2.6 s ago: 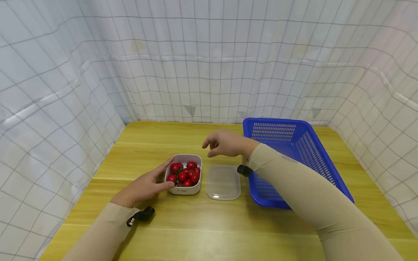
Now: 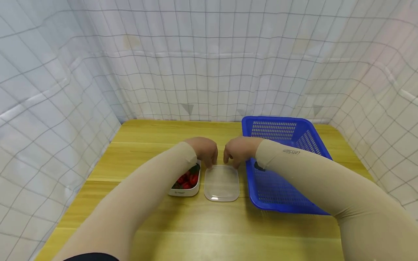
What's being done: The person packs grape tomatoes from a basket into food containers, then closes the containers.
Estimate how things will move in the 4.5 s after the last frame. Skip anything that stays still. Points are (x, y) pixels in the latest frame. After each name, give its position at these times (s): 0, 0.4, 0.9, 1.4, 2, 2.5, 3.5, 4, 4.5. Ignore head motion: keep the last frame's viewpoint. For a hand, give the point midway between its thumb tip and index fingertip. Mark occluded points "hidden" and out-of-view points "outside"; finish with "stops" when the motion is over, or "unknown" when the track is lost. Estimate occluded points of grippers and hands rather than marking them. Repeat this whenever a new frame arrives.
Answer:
translucent square container lid: (222, 183) (222, 183) (222, 183) (222, 183) (222, 185) (219, 176) (217, 151) (208, 150) (193, 147)
left hand: (205, 165) (203, 160) (204, 162) (203, 162) (204, 164) (204, 155) (203, 130) (195, 130) (179, 135)
right hand: (224, 165) (224, 165) (224, 165) (224, 166) (224, 165) (222, 161) (220, 137) (211, 133) (200, 137)

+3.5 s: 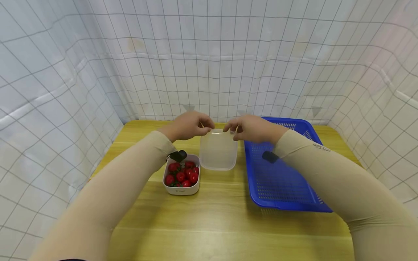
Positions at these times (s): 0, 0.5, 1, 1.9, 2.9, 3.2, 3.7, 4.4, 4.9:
translucent square container lid: (218, 150) (210, 149) (196, 146) (189, 140) (183, 145) (180, 151) (179, 161) (179, 167) (179, 169)
left hand: (205, 130) (197, 130) (182, 134) (172, 142) (169, 146) (166, 152) (165, 161) (166, 167) (166, 170)
right hand: (222, 136) (213, 133) (202, 136) (196, 137) (188, 144) (186, 150) (184, 159) (183, 166) (183, 169)

